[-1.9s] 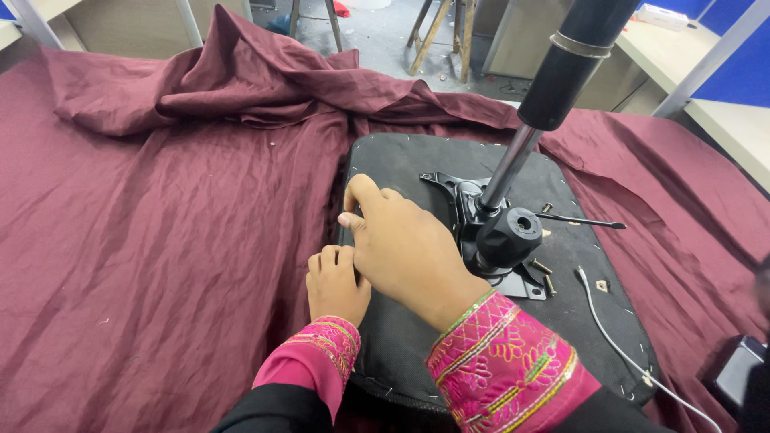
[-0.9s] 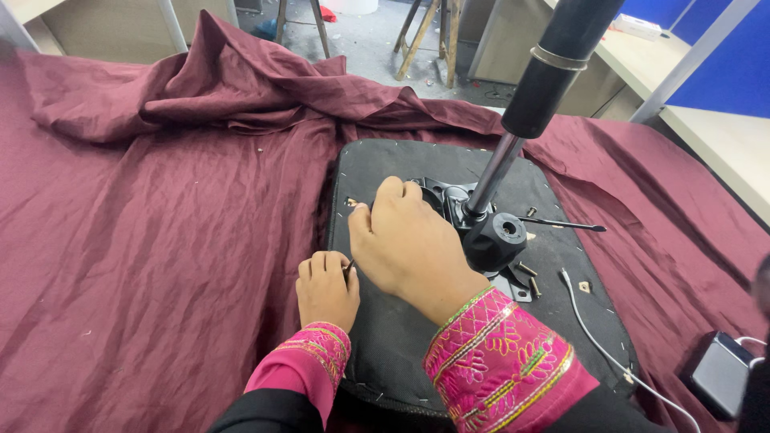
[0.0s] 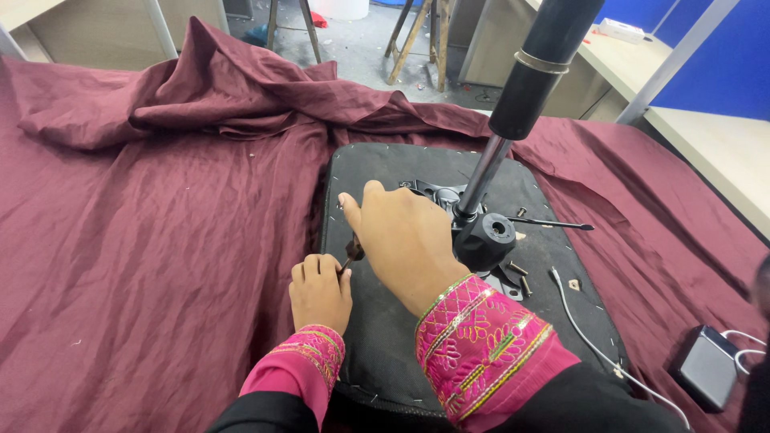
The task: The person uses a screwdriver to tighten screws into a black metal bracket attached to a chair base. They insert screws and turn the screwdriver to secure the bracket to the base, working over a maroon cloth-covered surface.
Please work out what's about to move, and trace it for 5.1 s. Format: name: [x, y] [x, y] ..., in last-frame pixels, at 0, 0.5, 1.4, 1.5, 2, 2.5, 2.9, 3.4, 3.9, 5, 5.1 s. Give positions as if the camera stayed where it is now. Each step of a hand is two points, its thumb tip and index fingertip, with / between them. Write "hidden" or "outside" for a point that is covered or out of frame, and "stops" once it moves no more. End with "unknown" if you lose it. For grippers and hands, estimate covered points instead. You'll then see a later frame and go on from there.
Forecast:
black-handled screwdriver: [354, 250] hidden hidden hidden [351, 254] [348, 260] [354, 248] [351, 244] [348, 240] [357, 235] [359, 233]
right hand: [345, 201]/[379, 215] [334, 220]/[363, 224] [333, 225]/[352, 205] [333, 223]/[354, 205] [344, 204]/[379, 208] [344, 212]/[374, 205] [343, 208]/[382, 221] [346, 207]/[355, 197] [324, 208]/[353, 209] [349, 201]/[364, 200] [350, 198]/[364, 203]

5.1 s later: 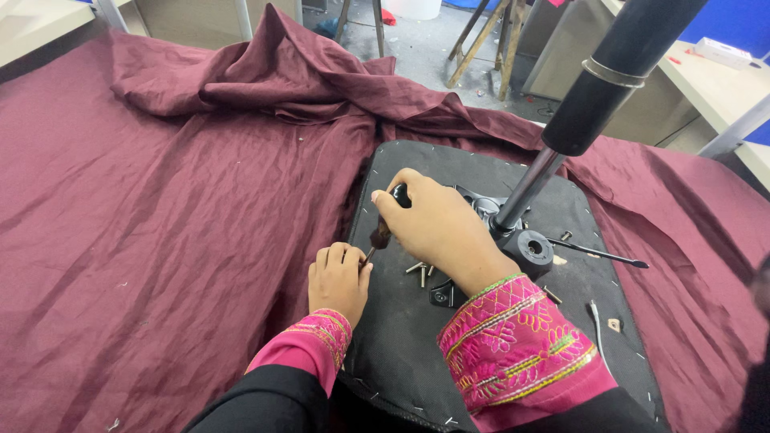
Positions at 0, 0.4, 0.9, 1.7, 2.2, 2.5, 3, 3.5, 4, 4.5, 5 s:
black-handled screwdriver: [383, 232] [374, 239] [374, 232] [354, 203] [373, 229] [385, 229] [371, 248] [367, 253] [396, 236] [412, 240] [446, 334]
left hand: [370, 266]/[363, 260] [370, 266]/[361, 260] [369, 266]/[363, 262] [364, 268]/[358, 258] [370, 266]/[362, 262] [369, 266]/[361, 260] [371, 264]/[361, 261] [369, 266]/[360, 260] [370, 265]/[361, 261] [371, 267]/[362, 260] [385, 276]/[380, 262]
right hand: [378, 195]/[393, 202] [363, 199]/[386, 208] [361, 189]/[363, 215] [335, 198]/[352, 203] [366, 181]/[383, 189] [385, 188]/[392, 184] [386, 196]/[414, 194] [375, 198]/[397, 196] [403, 208]/[451, 213] [425, 210]/[448, 221] [454, 366]/[467, 355]

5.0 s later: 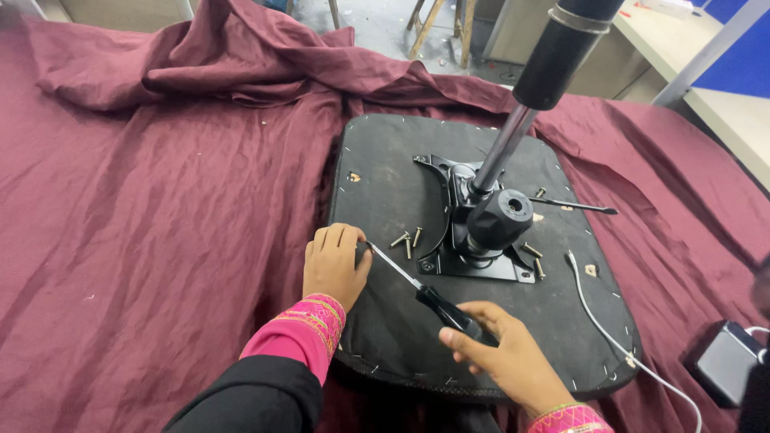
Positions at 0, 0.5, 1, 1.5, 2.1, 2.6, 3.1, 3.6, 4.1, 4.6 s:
black-handled screwdriver: [433, 298] [485, 270] [477, 274] [475, 274] [478, 278] [477, 273] [490, 266] [587, 256] [627, 241] [629, 237]
silver screw: [399, 239] [399, 239] [366, 216] [337, 196] [369, 182] [394, 215] [432, 199] [469, 184] stops
left hand: [367, 252]/[361, 239] [382, 256]/[379, 239] [384, 251]/[402, 235] [341, 198]/[334, 192] [369, 187]/[367, 180] [391, 219]/[394, 213] [444, 208]/[446, 201] [575, 190]/[584, 181] [599, 188]/[603, 176] [593, 185]/[580, 173]
right hand: [445, 327]/[455, 315] [482, 298]/[497, 293] [477, 300]/[490, 296] [477, 302]/[491, 300] [476, 306]/[492, 304] [476, 301]/[491, 300] [489, 291]/[501, 297] [582, 288]/[586, 289] [616, 269]/[622, 271] [623, 269]/[627, 271]

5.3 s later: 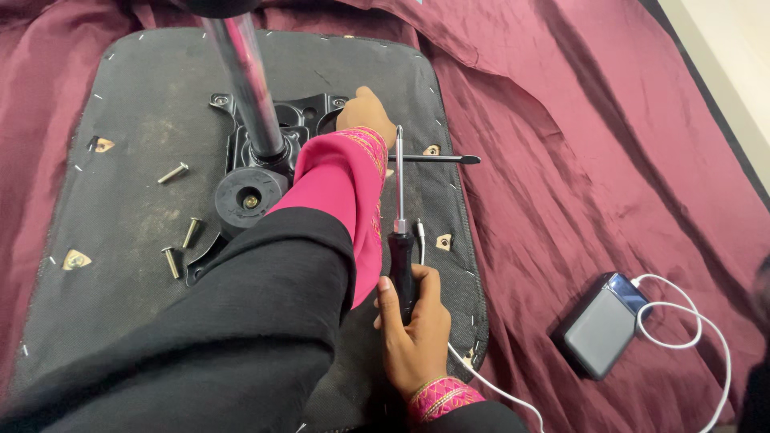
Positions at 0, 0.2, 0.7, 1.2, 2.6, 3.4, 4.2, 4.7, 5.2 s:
black-handled screwdriver: [399, 231] [400, 229] [412, 224] [410, 192] outside outside outside outside outside
silver screw: hidden hidden [406, 90] [307, 101] [169, 146] [173, 145] [175, 154] [179, 156] [182, 158]
left hand: [390, 126]/[370, 111] [387, 126]/[372, 114] [393, 89]/[402, 67] [209, 129]/[202, 103] [101, 157]/[98, 142] [116, 153]/[100, 137] [120, 168]/[104, 157] [123, 169]/[107, 157] [126, 169]/[108, 158]
right hand: [383, 281]/[399, 276] [382, 279]/[400, 274] [393, 273]/[408, 268] [381, 248]/[401, 246] outside outside outside outside outside

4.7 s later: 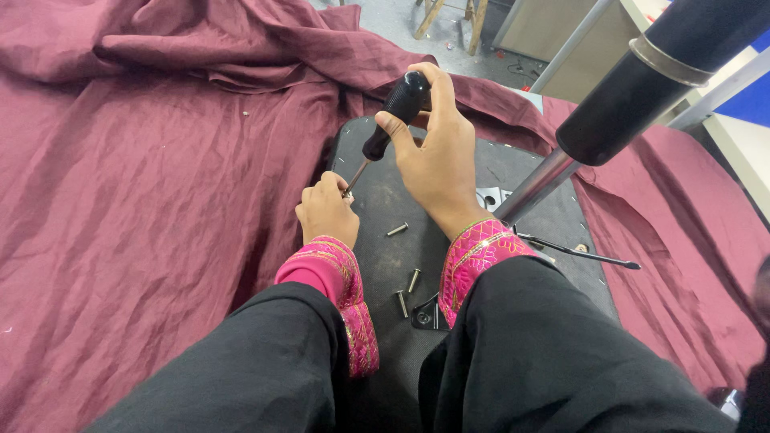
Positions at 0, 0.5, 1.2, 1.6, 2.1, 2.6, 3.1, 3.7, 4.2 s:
black-handled screwdriver: [383, 133] [379, 134] [380, 133] [365, 136] [373, 136] [375, 133] [370, 135] stops
right hand: [378, 114]/[412, 65] [374, 117]/[406, 67] [392, 90]/[408, 30] [362, 93]/[381, 35] [369, 89]/[379, 66] [386, 87]/[385, 62] [381, 84]/[377, 49] [372, 76]/[368, 49] [386, 83]/[378, 55]

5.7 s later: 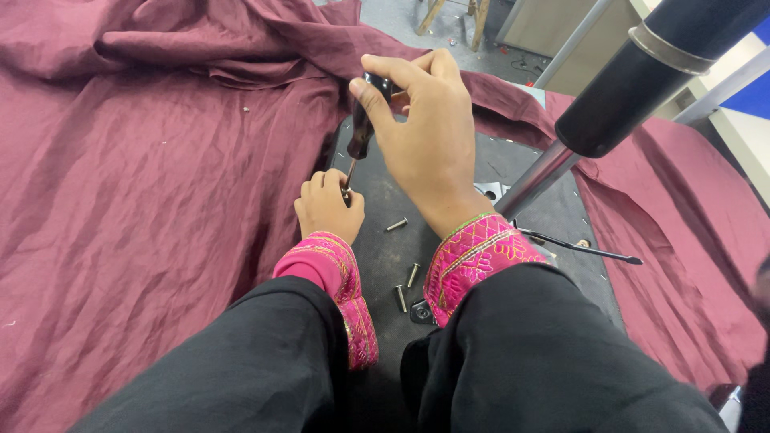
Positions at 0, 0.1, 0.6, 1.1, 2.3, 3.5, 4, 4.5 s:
right hand: [360, 86]/[371, 61] [366, 79]/[371, 54] [359, 80]/[370, 66] [362, 91]/[368, 60] [361, 88]/[366, 58] [368, 95]/[379, 55] [378, 89]/[383, 48] [379, 83]/[374, 48]

